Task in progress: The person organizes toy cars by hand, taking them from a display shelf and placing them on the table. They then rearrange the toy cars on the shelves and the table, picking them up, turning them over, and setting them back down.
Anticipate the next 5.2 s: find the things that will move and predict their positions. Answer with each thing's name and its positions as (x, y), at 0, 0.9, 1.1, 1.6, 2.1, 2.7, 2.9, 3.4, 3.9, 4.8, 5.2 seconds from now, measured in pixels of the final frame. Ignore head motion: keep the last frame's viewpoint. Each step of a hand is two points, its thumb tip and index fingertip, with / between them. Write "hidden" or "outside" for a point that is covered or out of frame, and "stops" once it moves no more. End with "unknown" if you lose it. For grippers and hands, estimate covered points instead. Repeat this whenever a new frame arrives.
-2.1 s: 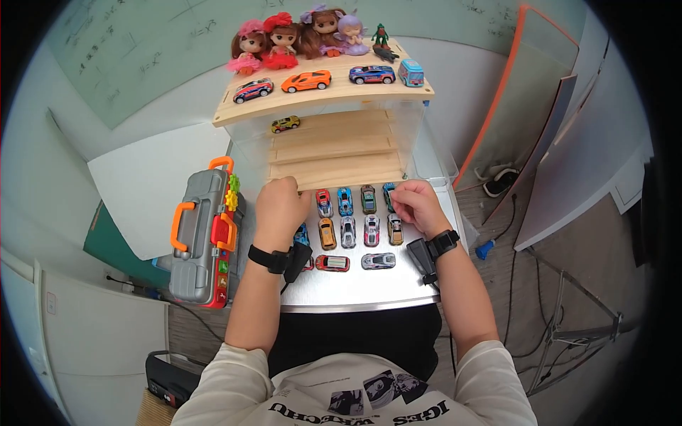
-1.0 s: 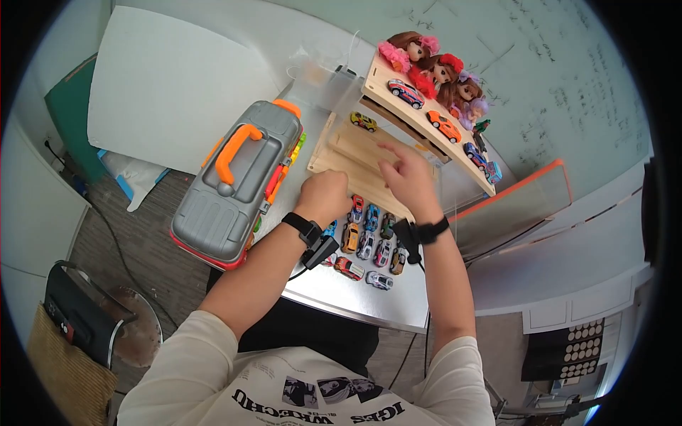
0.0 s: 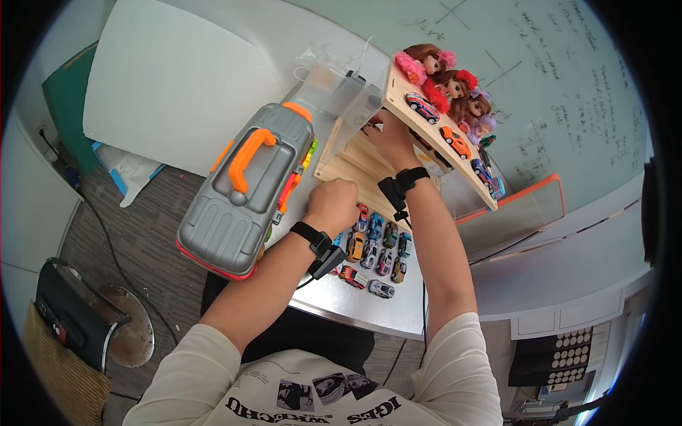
brown camouflage toy car: hidden (375, 196) (378, 191) (402, 142) (395, 141) stops
dark green toy car: (390, 234) (390, 234) (390, 234) (390, 234) (390, 234) (390, 234) (390, 234) (391, 241) (412, 194) (412, 157) (413, 160)
left hand: (350, 208)/(345, 200) (369, 180)/(361, 181) (370, 176)/(361, 184) (374, 182)/(364, 193) (372, 183)/(362, 194) (370, 187)/(361, 193) (368, 193)/(361, 196) (367, 215)/(361, 208) (366, 223)/(361, 213) stops
right hand: (366, 129)/(372, 121) (373, 207)/(375, 184) (374, 200)/(380, 179) (398, 148)/(406, 136) (389, 149)/(397, 136) (402, 151)/(409, 145) (395, 202)/(400, 200) (393, 235)/(402, 230) (411, 201)/(416, 193) (412, 166)/(415, 153) (413, 179)/(417, 176)

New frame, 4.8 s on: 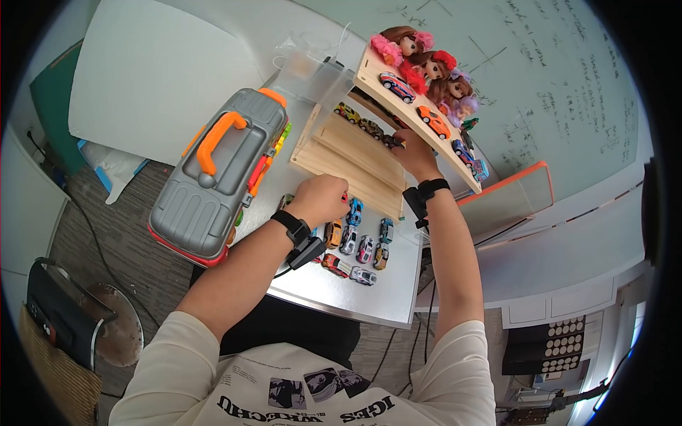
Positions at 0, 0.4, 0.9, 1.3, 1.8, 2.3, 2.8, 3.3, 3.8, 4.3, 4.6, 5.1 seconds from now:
blue camouflage toy car: (355, 212) (355, 212) (356, 205) (391, 178) (413, 157) stops
red, white and blue toy car: (344, 198) (344, 198) (344, 198) (344, 198) (344, 198) (344, 198) (344, 198) (365, 204) (380, 211) (376, 193) (367, 182) (362, 179)
left hand: (344, 206)/(339, 197) (343, 206)/(339, 198) (344, 204)/(341, 197) (343, 205)/(341, 198) (342, 204)/(341, 197) (341, 203)/(339, 199) (342, 204)/(340, 198) (348, 214)/(346, 193) (345, 214)/(348, 194) (339, 193)/(342, 168) (333, 184)/(331, 160) (327, 180)/(327, 167)
right hand: (393, 150)/(396, 137) (393, 163)/(398, 160) (352, 214)/(368, 217) (387, 190)/(396, 188) (422, 158)/(423, 146) (414, 162)/(416, 153) (400, 168)/(407, 166) (398, 210)/(391, 211) (401, 219)/(397, 214) stops

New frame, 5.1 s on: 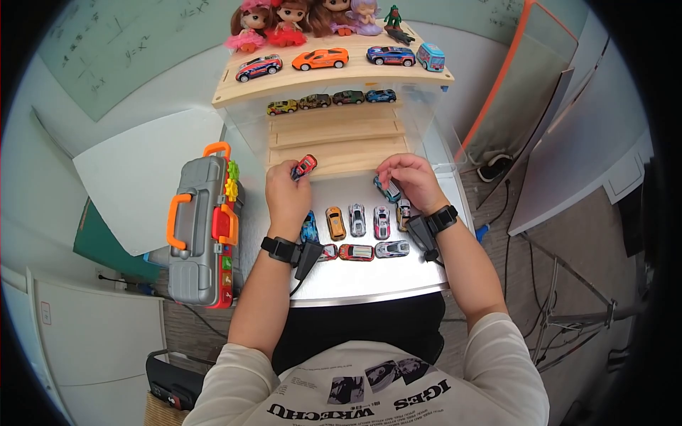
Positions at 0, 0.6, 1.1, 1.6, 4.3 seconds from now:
red, white and blue toy car: (304, 166) (297, 166) (316, 172) (326, 177) (304, 165)
left hand: (303, 177)/(297, 165) (305, 167)/(289, 158) (313, 183)/(311, 160) (324, 196)/(337, 175) (316, 176)/(310, 157)

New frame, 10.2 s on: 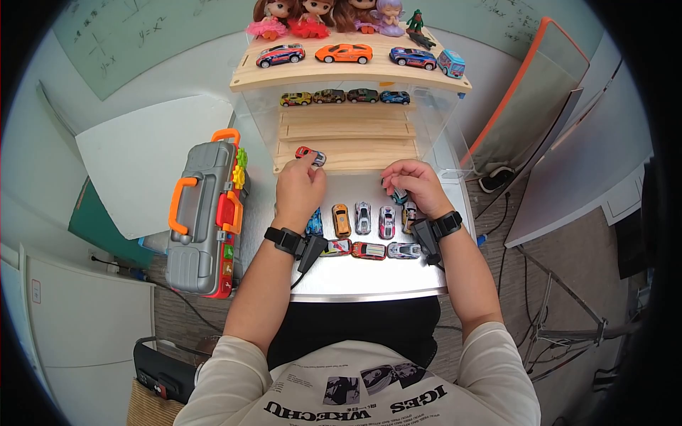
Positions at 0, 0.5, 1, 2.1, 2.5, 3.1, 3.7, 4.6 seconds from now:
teal toy car: (397, 194) (398, 194) (398, 193) (393, 188) (389, 181) (296, 124) stops
left hand: (319, 170)/(314, 154) (320, 171)/(315, 154) (320, 171)/(316, 155) (320, 170)/(316, 155) (320, 170)/(316, 157) (320, 173)/(318, 160) (319, 175)/(321, 162) (314, 176)/(316, 173)
right hand: (393, 181)/(384, 176) (392, 181)/(383, 177) (393, 180)/(384, 177) (390, 179)/(391, 166) (390, 191)/(400, 179) (301, 129)/(300, 116) (296, 133)/(293, 123) (305, 155)/(310, 150)

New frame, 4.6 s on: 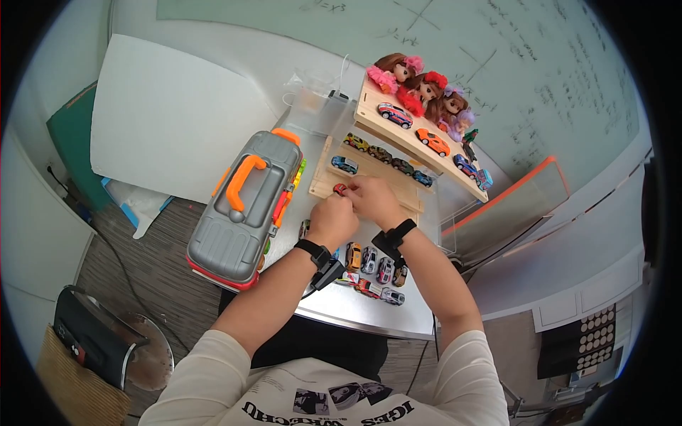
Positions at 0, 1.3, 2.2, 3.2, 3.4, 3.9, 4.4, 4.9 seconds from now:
red, white and blue toy car: (342, 190) (370, 175) stops
silver and black toy car: (369, 260) (369, 260) (368, 261) (379, 221) stops
left hand: (345, 211)/(345, 210) (348, 212)/(346, 212) (352, 219)/(350, 218) (379, 235)/(375, 225) (379, 232)/(377, 221) (377, 231)/(382, 217) stops
right hand: (349, 191)/(352, 189) (371, 181)/(373, 171) (372, 268)/(367, 248) (395, 226)/(395, 219) (388, 230)/(387, 220) stops

